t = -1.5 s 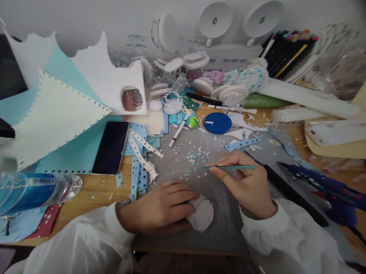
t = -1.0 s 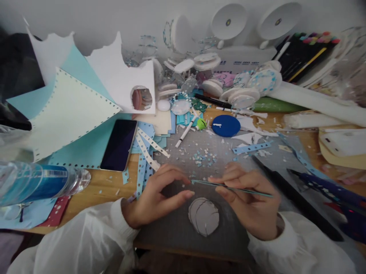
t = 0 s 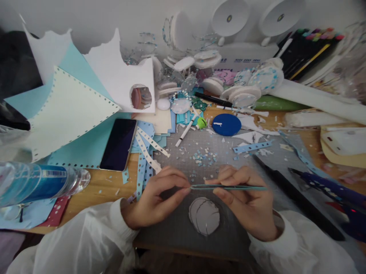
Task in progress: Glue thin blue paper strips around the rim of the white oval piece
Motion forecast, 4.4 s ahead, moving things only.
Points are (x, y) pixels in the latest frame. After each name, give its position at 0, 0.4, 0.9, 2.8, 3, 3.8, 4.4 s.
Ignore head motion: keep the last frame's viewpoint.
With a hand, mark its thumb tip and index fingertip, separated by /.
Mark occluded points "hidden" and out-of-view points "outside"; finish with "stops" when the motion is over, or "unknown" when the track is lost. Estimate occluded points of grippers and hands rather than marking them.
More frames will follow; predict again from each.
teal tweezers: (229, 187) (227, 187) (230, 212) (171, 217) stops
blue hot glue gun: (341, 196) (341, 196) (341, 196) hidden (362, 165) (237, 171) (235, 171)
tiny blue paper piece: (191, 187) (191, 189) (195, 173) (182, 178) (181, 177) (184, 180) (184, 180)
left hand: (187, 191)/(192, 191) (188, 194)/(193, 192) (187, 196)/(195, 200) (182, 195)/(169, 204) (182, 194)/(171, 204) (185, 197)/(167, 204) (186, 198)/(169, 206)
right hand: (216, 188)/(227, 189) (215, 188)/(226, 189) (216, 197)/(215, 208) unknown

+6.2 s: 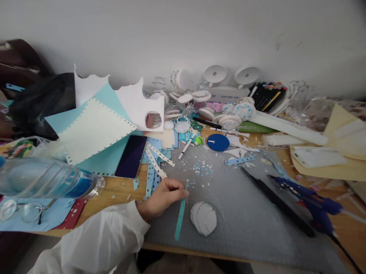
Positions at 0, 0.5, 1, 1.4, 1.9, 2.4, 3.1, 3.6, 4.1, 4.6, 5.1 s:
teal tweezers: (182, 211) (188, 208) (204, 205) (232, 170) (231, 171) (226, 177) (226, 178) (228, 180) (224, 176) (218, 175) (216, 174)
white oval piece with wire: (204, 218) (204, 218) (204, 218) (204, 218) (205, 213) (197, 201) stops
tiny blue paper piece: (188, 180) (186, 176) (193, 177) (211, 173) (206, 181) (203, 189) (203, 188) (203, 186) (202, 188) (202, 190) (202, 191)
left hand: (189, 193)/(179, 203) (188, 188)/(180, 200) (193, 187)/(185, 203) (202, 216)/(203, 199) (200, 209)/(201, 204) (195, 198)/(198, 188) (195, 197)/(196, 191) (196, 194)/(195, 189) stops

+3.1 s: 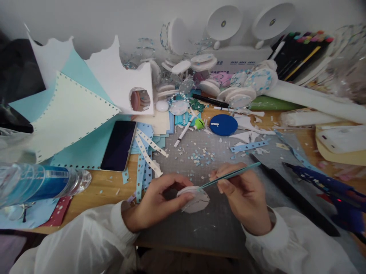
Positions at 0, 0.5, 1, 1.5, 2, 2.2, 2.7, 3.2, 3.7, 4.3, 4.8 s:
teal tweezers: (230, 176) (234, 181) (229, 174) (220, 170) (218, 168) (229, 163) (234, 165) (220, 178) (224, 178) (220, 181) (216, 178)
white oval piece with wire: (193, 199) (193, 200) (193, 199) (193, 200) (194, 200) (191, 198) (188, 219) (193, 211) stops
tiny blue paper piece: hidden hidden hidden hidden hidden hidden hidden hidden (200, 175) (189, 182) (188, 185)
left hand: (191, 197)/(192, 188) (192, 194)/(191, 186) (192, 195)/(190, 188) (192, 196)/(192, 188) (193, 194)/(192, 188) (190, 189)/(189, 184) (190, 205)/(194, 203) (193, 201)/(202, 198) (187, 189)/(195, 185) (188, 186)/(190, 185) (188, 187)/(189, 190)
right hand: (218, 180)/(218, 180) (219, 185)/(219, 183) (218, 178)/(220, 173) (212, 175)/(213, 169) (215, 170)/(214, 166) (224, 166)/(229, 159) (222, 164)/(230, 166) (209, 179)/(215, 181) (210, 178)/(219, 180) (211, 183)/(225, 183) (212, 179)/(223, 176)

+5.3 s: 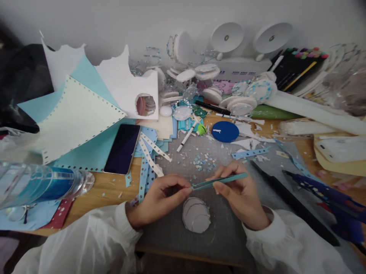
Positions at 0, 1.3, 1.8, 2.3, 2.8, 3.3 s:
teal tweezers: (220, 181) (192, 237) (170, 211) (168, 205) (170, 204) (171, 203)
blue hot glue gun: (336, 200) (336, 200) (336, 200) (341, 203) outside (239, 167)
tiny blue paper piece: (193, 187) (185, 185) (182, 175) (184, 175) (187, 175) (189, 176)
left hand: (191, 190)/(192, 194) (191, 204)/(183, 216) (181, 192)/(171, 198) (184, 188)/(173, 194) (183, 189)/(174, 193) (184, 190)/(174, 196)
right hand: (215, 182)/(225, 180) (199, 253)/(188, 242) unknown

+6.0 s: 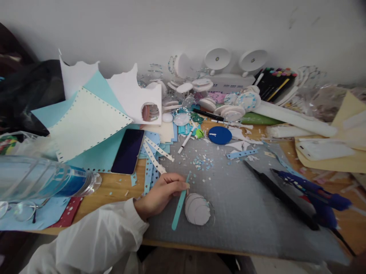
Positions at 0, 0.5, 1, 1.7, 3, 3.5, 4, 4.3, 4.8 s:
teal tweezers: (181, 202) (185, 197) (237, 164) (240, 167) (224, 173) (220, 172) (216, 171) stops
white oval piece with wire: (197, 209) (197, 209) (197, 209) (201, 199) stops
tiny blue paper piece: (190, 172) (186, 166) (210, 166) (210, 176) (202, 183) (201, 186) (202, 187) stops
left hand: (189, 185)/(180, 196) (187, 178)/(183, 187) (194, 192)/(198, 190) (196, 193)/(194, 191) (196, 190)/(192, 182) (197, 191)/(193, 184) (196, 193)/(193, 187) stops

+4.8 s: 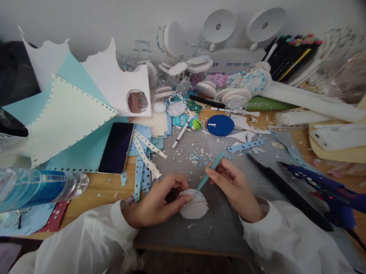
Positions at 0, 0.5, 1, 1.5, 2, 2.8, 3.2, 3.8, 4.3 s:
teal tweezers: (210, 170) (218, 167) (212, 171) (235, 158) (205, 179) (200, 180) (227, 168) (218, 182) (218, 178)
white oval piece with wire: (193, 204) (193, 205) (193, 207) (194, 213) (189, 209) stops
left hand: (188, 198)/(187, 190) (187, 197)/(186, 191) (187, 199)/(186, 192) (188, 206)/(188, 201) (192, 211)/(197, 212) (192, 208)/(198, 209) (189, 197)/(195, 196) (182, 183)/(183, 182) (182, 184)/(183, 185)
right hand: (208, 169)/(208, 173) (216, 163)/(215, 164) (208, 171)/(209, 171) (222, 159)/(229, 157) (192, 177)/(195, 181) (191, 177)/(193, 182) (212, 168)/(221, 170) (205, 184)/(216, 187) (208, 180)/(217, 179)

